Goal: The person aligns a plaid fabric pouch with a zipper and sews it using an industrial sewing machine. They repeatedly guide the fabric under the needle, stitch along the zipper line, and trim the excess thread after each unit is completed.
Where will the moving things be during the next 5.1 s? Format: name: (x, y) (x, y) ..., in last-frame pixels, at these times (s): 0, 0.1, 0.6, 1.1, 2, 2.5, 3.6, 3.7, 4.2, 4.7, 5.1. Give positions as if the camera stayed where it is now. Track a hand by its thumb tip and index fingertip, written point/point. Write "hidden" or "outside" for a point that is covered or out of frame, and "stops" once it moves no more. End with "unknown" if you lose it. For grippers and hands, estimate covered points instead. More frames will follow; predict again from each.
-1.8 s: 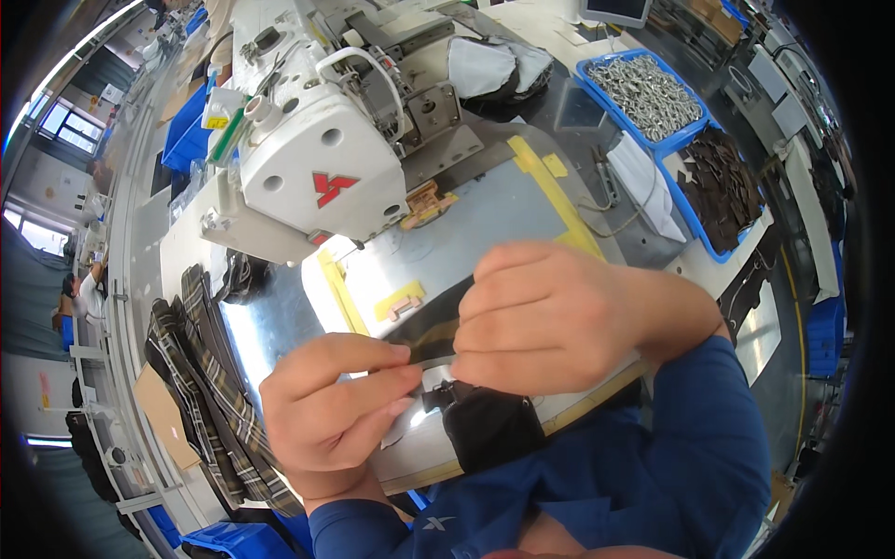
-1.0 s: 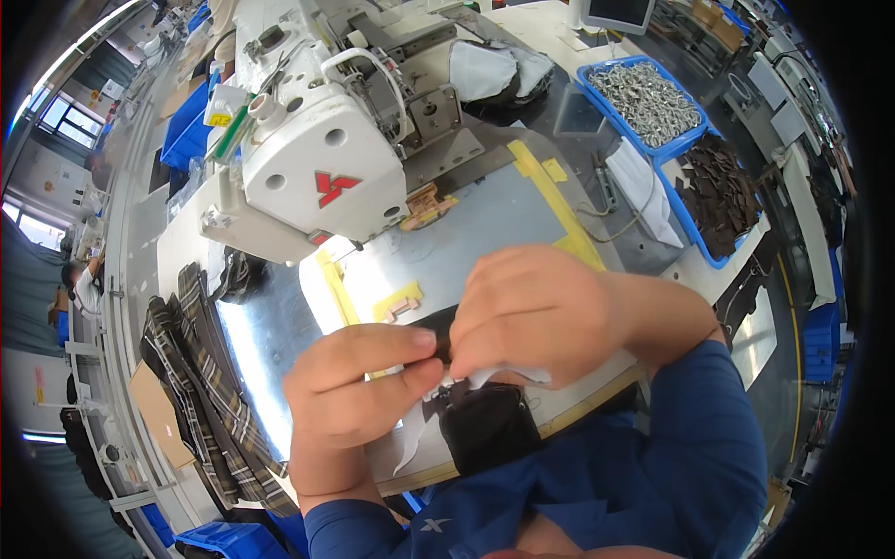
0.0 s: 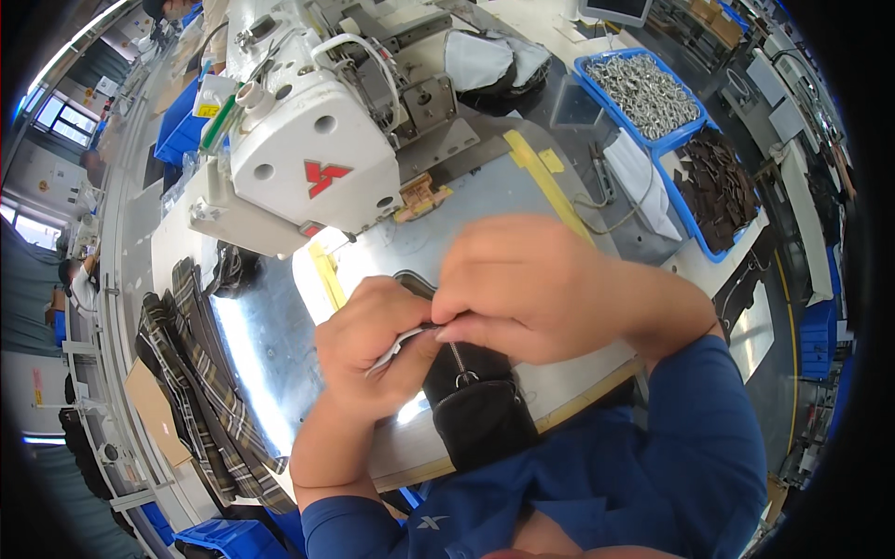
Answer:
dark zippered fabric pouch: (464, 370) (465, 370) (466, 348) (481, 331) (479, 313) (477, 305) (478, 314) (480, 310) (481, 320) (480, 320) (477, 310)
small brown leather tab: hidden hidden hidden hidden hidden hidden hidden hidden (680, 184) (681, 176) (506, 198)
left hand: (441, 326)/(434, 306) (449, 320)/(440, 300) (422, 258)/(415, 251) (446, 259)/(396, 231) (480, 322)/(438, 238) (482, 323)/(439, 240) (473, 325)/(433, 237) (471, 326)/(430, 238) (467, 323)/(427, 238) (468, 319)/(431, 237) (477, 322)/(451, 257)
right hand: (454, 333)/(449, 315) (457, 327)/(456, 311) (432, 262)/(430, 238) (451, 222)/(468, 213) (461, 274)/(445, 237) (462, 285)/(449, 236) (472, 277)/(461, 237) (478, 276)/(467, 236) (677, 196)/(680, 174) (688, 174)/(688, 166) (513, 182)/(501, 177)

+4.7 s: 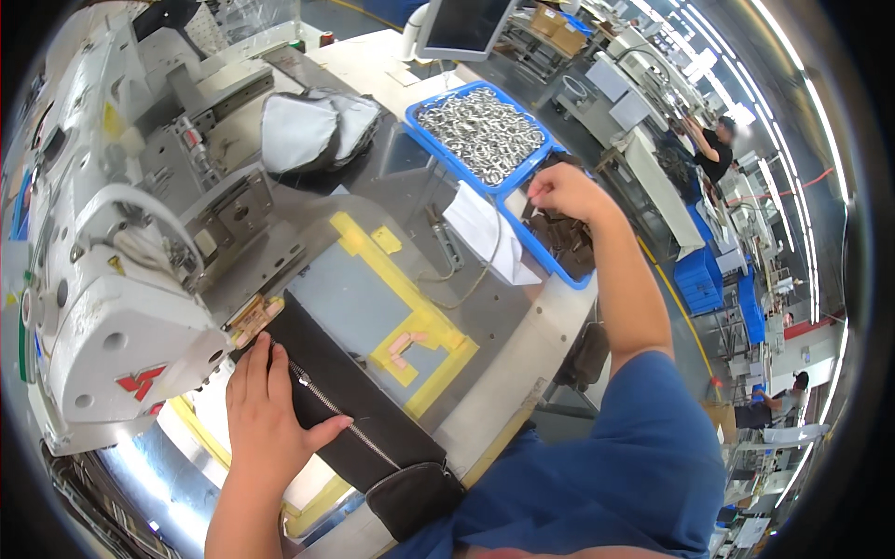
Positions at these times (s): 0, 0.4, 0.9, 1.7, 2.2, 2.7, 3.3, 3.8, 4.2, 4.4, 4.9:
dark zippered fabric pouch: (352, 423) (346, 417) (353, 420) (349, 418) (347, 417) (337, 430) (334, 433) (334, 436) (332, 435) (333, 430) (347, 421)
small brown leather tab: (529, 210) (343, 298) (312, 318) (269, 345) hidden hidden hidden hidden hidden hidden hidden
left hand: (340, 423)/(275, 351) (350, 427)/(301, 371) (353, 424)/(307, 373) (339, 411)/(282, 358) (332, 411)/(277, 357) (322, 412)/(260, 365) (316, 415)/(256, 375) (316, 416)/(259, 376) (313, 420)/(255, 371) (310, 428)/(252, 363) (321, 409)/(275, 357)
right hand: (536, 206)/(535, 197) (348, 279)/(334, 275) (315, 346)/(297, 338) (307, 353)/(283, 342) (317, 357)/(301, 345) (293, 362)/(288, 352) (287, 366)/(280, 359) (289, 367)/(281, 358) (291, 376)/(282, 361) (293, 372)/(284, 359) (426, 125)/(418, 121)

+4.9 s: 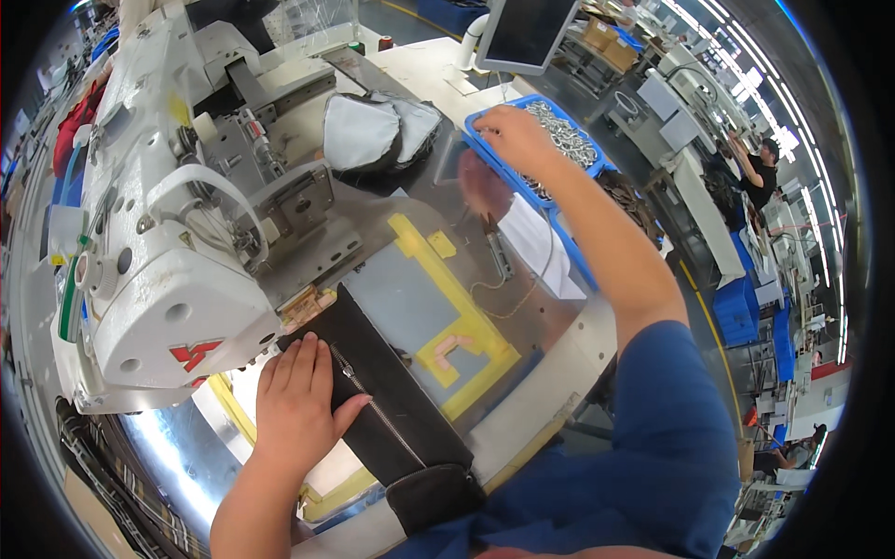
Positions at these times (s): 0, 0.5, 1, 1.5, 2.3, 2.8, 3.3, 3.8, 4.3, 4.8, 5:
dark zippered fabric pouch: (383, 415) (384, 411) (386, 413) (384, 410) (386, 411) (384, 411) (365, 425) (366, 423) (365, 426) (372, 433) (375, 436)
silver metal D-ring: hidden (384, 226) (325, 338) hidden hidden hidden hidden hidden hidden hidden hidden
left hand: (359, 400)/(321, 346) (366, 402)/(339, 357) (370, 401)/(330, 346) (371, 403)/(329, 342) (364, 408)/(332, 344) (357, 401)/(324, 343) (327, 388)/(294, 348) (333, 391)/(306, 352) (341, 392)/(297, 350) (365, 413)/(294, 347) (378, 425)/(293, 350)
right hand: (484, 135)/(477, 130) (397, 230)/(383, 220) (344, 338)/(334, 330) (324, 310)/(333, 304) (360, 341)/(335, 322) (352, 337)/(342, 328) (329, 343)/(320, 335) (335, 351)/(328, 340) (325, 373)/(319, 335) (333, 390)/(314, 337) (335, 394)/(311, 339)

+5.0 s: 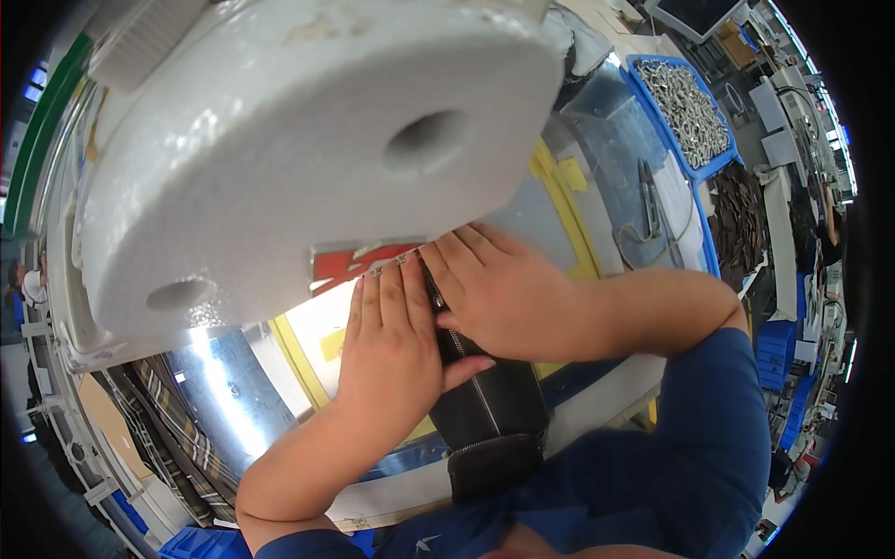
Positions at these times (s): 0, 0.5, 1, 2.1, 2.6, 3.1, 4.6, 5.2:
dark zippered fabric pouch: (478, 379) (477, 379) (474, 377) (466, 360) (461, 352) (461, 366) stops
rounded fabric panel with pale gray backing: (531, 31) (531, 31) (531, 31) (531, 31) (525, 32) (459, 357) (458, 356) (439, 334)
left hand: (479, 365)/(404, 260) (473, 354)/(408, 256) (468, 352)/(407, 253) (465, 355)/(393, 244) (465, 341)/(392, 240) (427, 326)/(406, 271) (406, 317)/(387, 300) (401, 556)/(409, 534)
right hand: (443, 321)/(430, 250) (440, 310)/(429, 243) (441, 306)/(429, 244) (464, 312)/(478, 296) (558, 82)/(558, 71) (534, 432)/(526, 419) (640, 460)/(642, 459) (589, 408)/(586, 407)

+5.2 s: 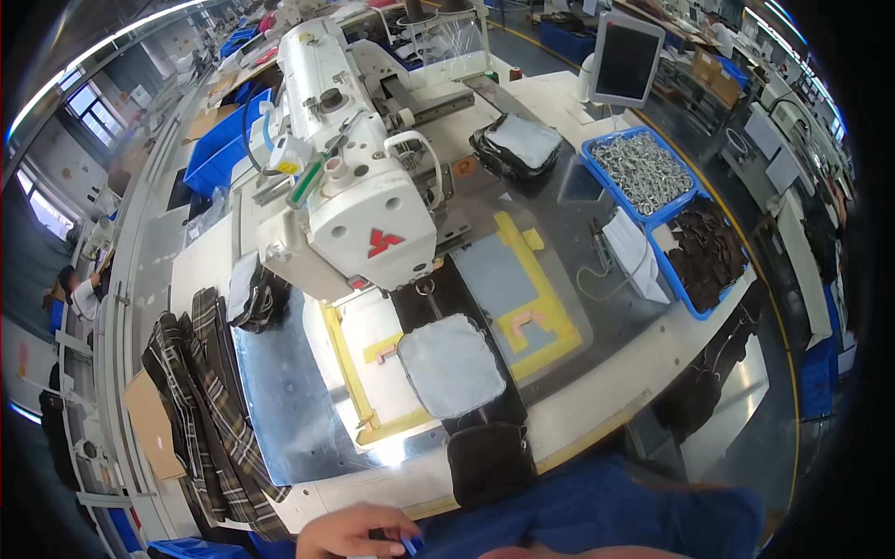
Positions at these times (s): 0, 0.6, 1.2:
left hand: (399, 553)/(411, 538) (407, 445)/(404, 445) (431, 458)/(414, 450)
right hand: (608, 458)/(607, 460) (569, 389)/(567, 375) (577, 426)/(575, 406)

